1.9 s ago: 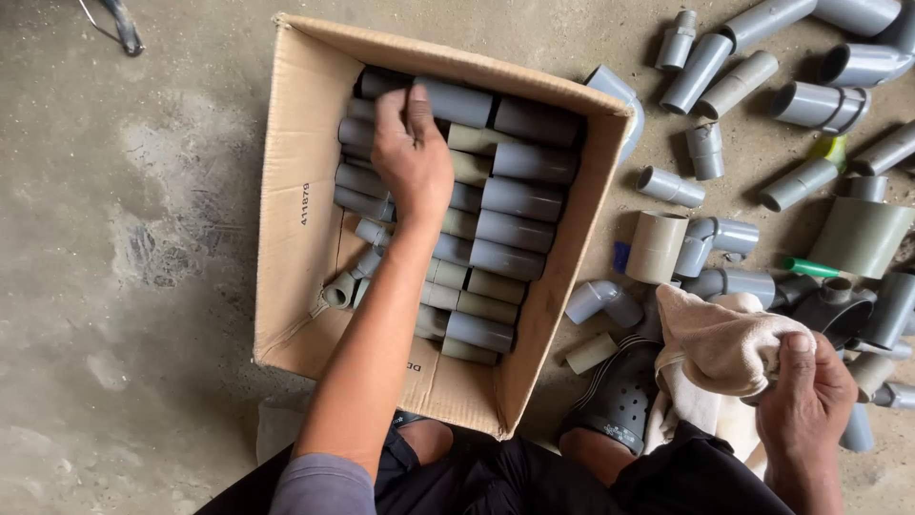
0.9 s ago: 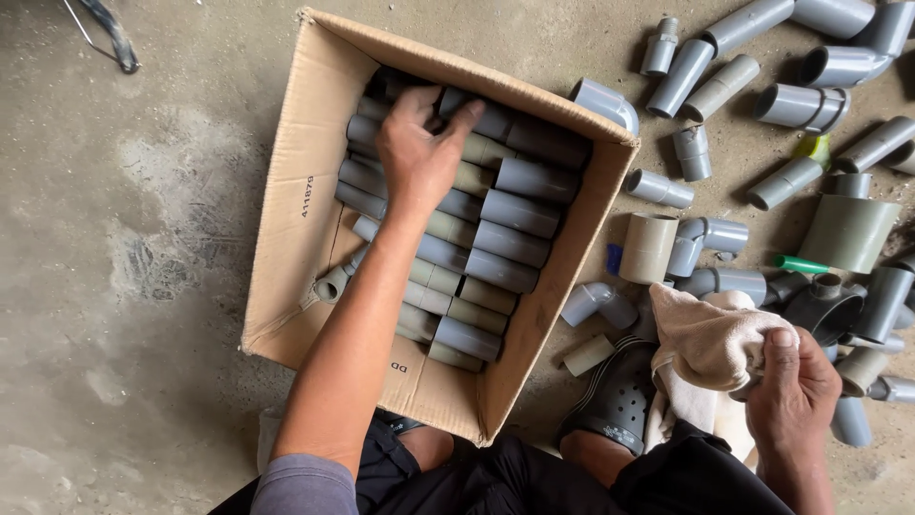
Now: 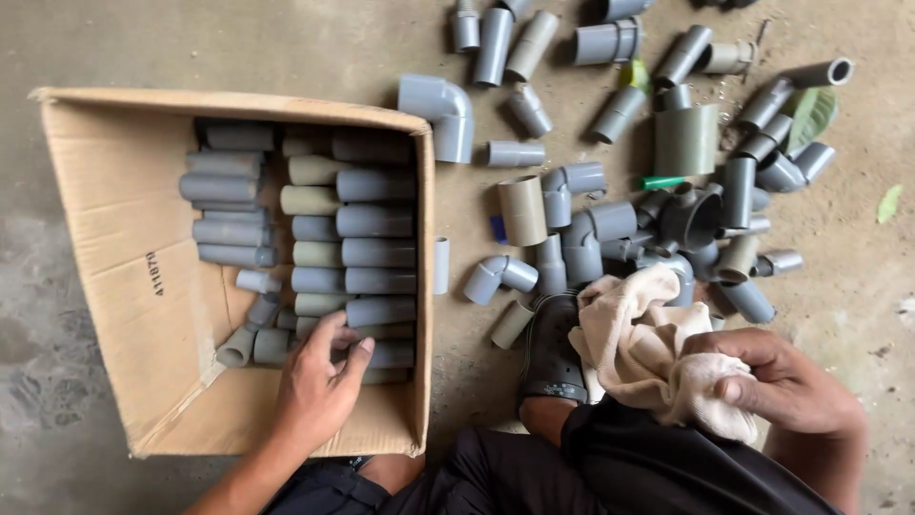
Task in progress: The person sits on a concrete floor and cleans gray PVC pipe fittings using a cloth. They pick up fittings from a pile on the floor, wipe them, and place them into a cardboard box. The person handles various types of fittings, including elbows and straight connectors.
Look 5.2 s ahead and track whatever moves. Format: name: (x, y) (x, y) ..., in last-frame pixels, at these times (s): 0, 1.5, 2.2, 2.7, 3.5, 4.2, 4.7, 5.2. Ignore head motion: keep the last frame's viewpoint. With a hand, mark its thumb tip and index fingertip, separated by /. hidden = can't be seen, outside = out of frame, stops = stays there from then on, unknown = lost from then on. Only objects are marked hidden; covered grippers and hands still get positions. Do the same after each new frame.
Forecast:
off-white cloth: (658, 351) (665, 305) (654, 286) (653, 251) (606, 296) (626, 330) (626, 330) (621, 299)
gray straight PVC coupling: (440, 266) (480, 182) (567, 222) (672, 284) (359, 340) (381, 348) stops
greenish-gray PVC coupling: hidden hidden hidden hidden hidden hidden (654, 215) (580, 259)
left hand: (367, 344)/(347, 314) (458, 201)/(456, 194) (570, 221)/(558, 219) (688, 302)/(670, 257) (362, 351)/(322, 312) (353, 374)/(329, 334) (535, 343)/(480, 244) (585, 259)/(556, 245)
right hand: (723, 389)/(694, 397) (675, 274)/(657, 276) (635, 255)/(620, 269) (713, 239)/(658, 223) (663, 316)/(652, 300) (630, 205)/(633, 212) (594, 263)/(649, 173) (644, 286)/(636, 282)

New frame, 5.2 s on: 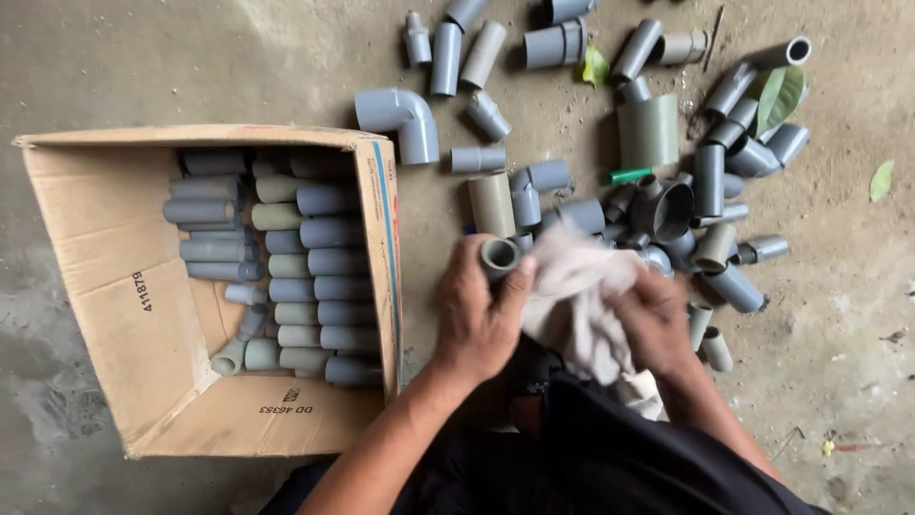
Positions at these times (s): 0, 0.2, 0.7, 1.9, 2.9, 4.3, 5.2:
off-white cloth: (583, 300) (582, 299) (653, 302) (559, 299) (834, 318) (708, 207) (693, 238)
greenish-gray PVC coupling: (499, 260) (521, 271) (575, 300) (360, 362) (347, 368) stops
wide blue-gray PVC coupling: hidden hidden hidden hidden hidden outside (603, 206)
left hand: (525, 262)/(502, 250) (542, 254)/(538, 263) (589, 312)/(586, 286) (368, 380)/(337, 369) (461, 160)/(475, 131) outside (609, 218)/(614, 183)
right hand: (606, 286)/(598, 283) (579, 303)/(571, 296) (602, 308)/(598, 289) (594, 337)/(578, 313) (599, 300)/(591, 308) (670, 287)/(658, 288) (656, 226)/(659, 210)

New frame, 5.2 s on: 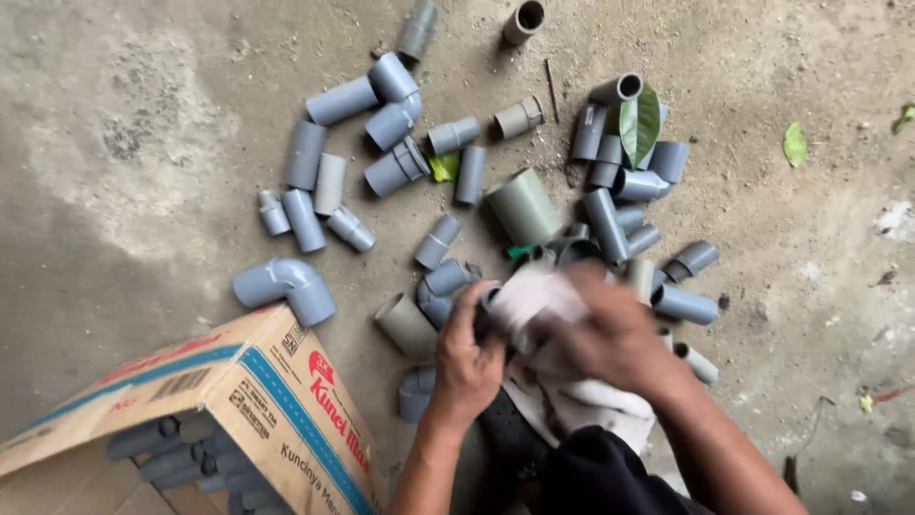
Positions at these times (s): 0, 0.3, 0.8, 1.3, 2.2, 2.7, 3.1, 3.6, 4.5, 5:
off-white cloth: (565, 343) (580, 399) (585, 417) (592, 426) (592, 426) (592, 426) (552, 438) (503, 440) (555, 348) (521, 420)
wide blue-gray PVC coupling: (490, 305) (511, 358) (436, 359) (465, 375) (430, 376) (511, 404) (470, 459) outside (167, 475) (173, 452)
long dark gray PVC coupling: (605, 225) (605, 225) (605, 225) (593, 260) (445, 312) (440, 333) stops
narrow gray PVC connector: (639, 240) (639, 240) (639, 240) (639, 240) (620, 231) (560, 366) (513, 405) (161, 509) (119, 423) (114, 430)
left hand: (501, 314)/(493, 278) (528, 370)/(513, 330) (447, 332)/(438, 340) (484, 361)/(472, 305) (463, 362)/(441, 325) (558, 389)/(549, 349) (508, 440)/(495, 413) outside (94, 467)/(79, 440) (129, 494)/(102, 442)
right hand: (542, 317)/(538, 301) (548, 338)/(544, 333) (573, 446)/(572, 450) (623, 285)/(624, 268) (616, 255)/(626, 224) (568, 367)/(546, 371) (572, 422)/(561, 389) (515, 425)/(515, 419) (574, 329)/(569, 322) (525, 392)/(524, 382)

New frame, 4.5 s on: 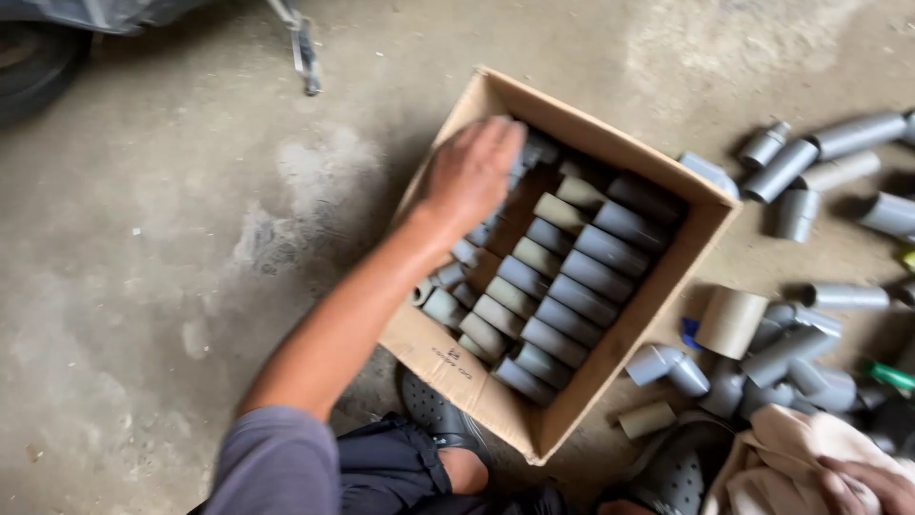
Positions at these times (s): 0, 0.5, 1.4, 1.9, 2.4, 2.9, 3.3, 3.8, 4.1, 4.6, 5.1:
cardboard box: (550, 265) (550, 265) (550, 265) (550, 265) (500, 241) (468, 214) stops
off-white cloth: (793, 465) (803, 482) (824, 477) (866, 514) (851, 507) outside outside (814, 465) (908, 483) (870, 485) (893, 492)
wide blue-gray PVC coupling: (526, 212) (496, 202) (626, 211) (540, 127) stops
blue-gray straight PVC coupling: (781, 172) (781, 172) (781, 172) (781, 172) (781, 172) (781, 172) (769, 162) (786, 312) (822, 372) outside (857, 272)
blue-gray straight PVC coupling: outside outside outside outside outside outside outside outside outside outside (903, 297)
dusty gray PVC coupling: (859, 134) (859, 134) (859, 134) (859, 134) (859, 134) (859, 134) (859, 134) (859, 134) (859, 134) (867, 133) (805, 140)
left hand: (486, 156)/(514, 133) (502, 196)/(505, 149) (603, 227)/(599, 207) (706, 278)/(718, 264) (661, 309)/(682, 308) (591, 214)/(633, 192) (744, 182)/(763, 145) (806, 289)/(794, 280) (815, 394)/(812, 405) outside (890, 278)/(853, 251)
right hand: (831, 473)/(826, 463) (825, 469)/(830, 462) (792, 467)/(776, 450) outside outside outside outside/(855, 514) (812, 460)/(862, 445) (826, 412)/(873, 380) (849, 461)/(837, 424) outside

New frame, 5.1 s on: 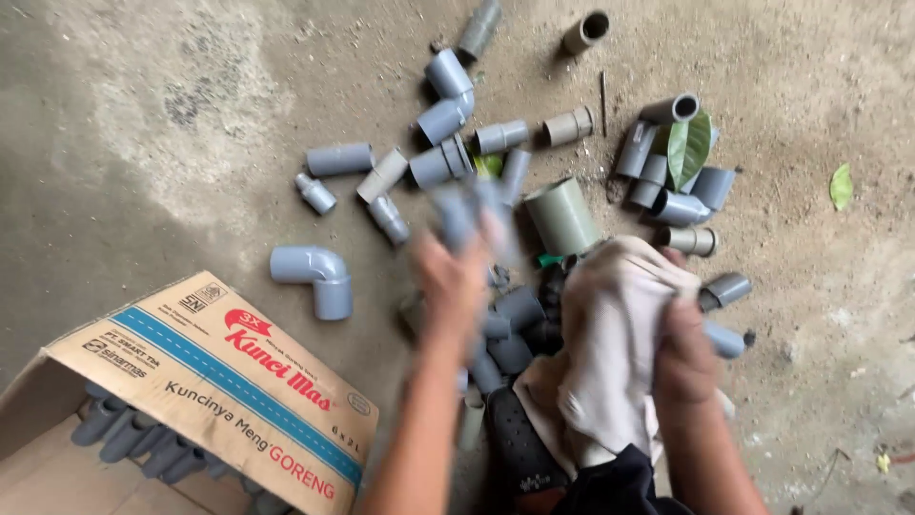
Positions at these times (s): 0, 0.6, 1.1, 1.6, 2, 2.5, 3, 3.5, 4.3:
off-white cloth: (612, 343) (589, 345) (590, 352) (539, 362) (531, 371) (528, 378) (550, 361) (585, 385) (600, 299)
blue-gray straight PVC coupling: (455, 219) (480, 334) (470, 384) (129, 498) (268, 489) (274, 499) outside stops
blue-gray straight PVC coupling: (490, 215) (511, 334) (481, 371) (125, 483) (244, 474) (245, 480) (248, 502) stops
left hand: (474, 205)/(445, 199) (530, 324)/(502, 315) (497, 389)/(478, 356) (155, 503)/(97, 473) (288, 502)/(242, 446) outside/(234, 462) outside/(234, 471) (368, 340)/(374, 315) (499, 148)/(494, 128)
right hand: (672, 301)/(667, 249) (545, 300)/(563, 281) (566, 367)/(561, 348) (538, 354)/(535, 340) (530, 358)/(526, 342) (528, 366)/(523, 350) (584, 316)/(576, 292) (654, 304)/(599, 256) (599, 206)/(586, 175)

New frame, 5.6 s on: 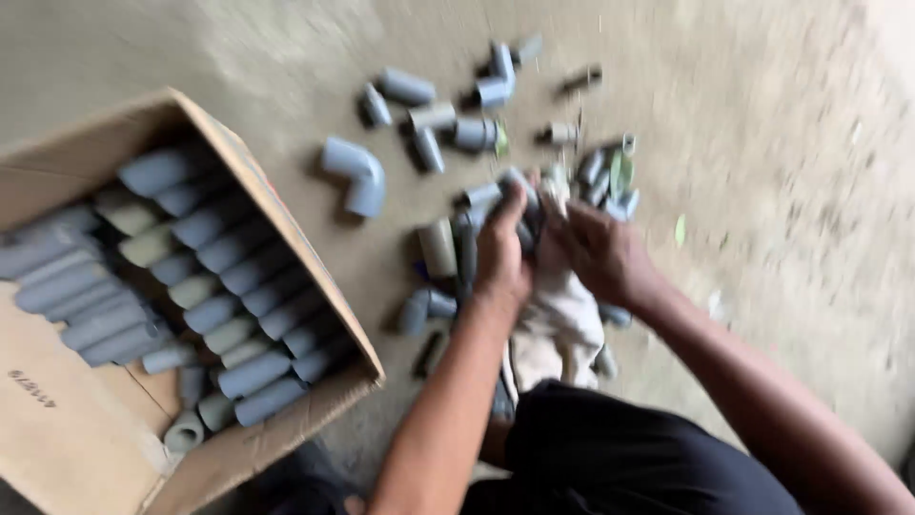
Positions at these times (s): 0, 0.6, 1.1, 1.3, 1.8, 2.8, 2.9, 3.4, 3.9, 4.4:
off-white cloth: (558, 300) (576, 267) (555, 314) (585, 333) (738, 510) outside outside outside outside (614, 480)
stepped gray PVC adapter: (520, 197) (541, 186) (483, 205) (457, 156) (587, 317) (779, 386) (803, 431) (771, 437) (761, 466) (532, 473)
slim gray PVC coupling: (525, 233) (547, 226) (490, 238) (469, 202) (562, 381) (760, 419) (790, 461) (759, 459) outside hidden
left hand: (516, 182)/(528, 174) (532, 181)/(556, 165) (476, 195)/(482, 188) (459, 154)/(470, 157) (610, 318)/(605, 317) (797, 421)/(776, 379) (815, 473)/(800, 415) (742, 455)/(777, 435) (848, 480)/(792, 444) (597, 492)/(568, 456)
right hand: (552, 225)/(559, 240) (572, 211)/(561, 208) (535, 213)/(531, 234) (608, 226)/(599, 230) outside outside outside outside outside (574, 497)/(574, 481)

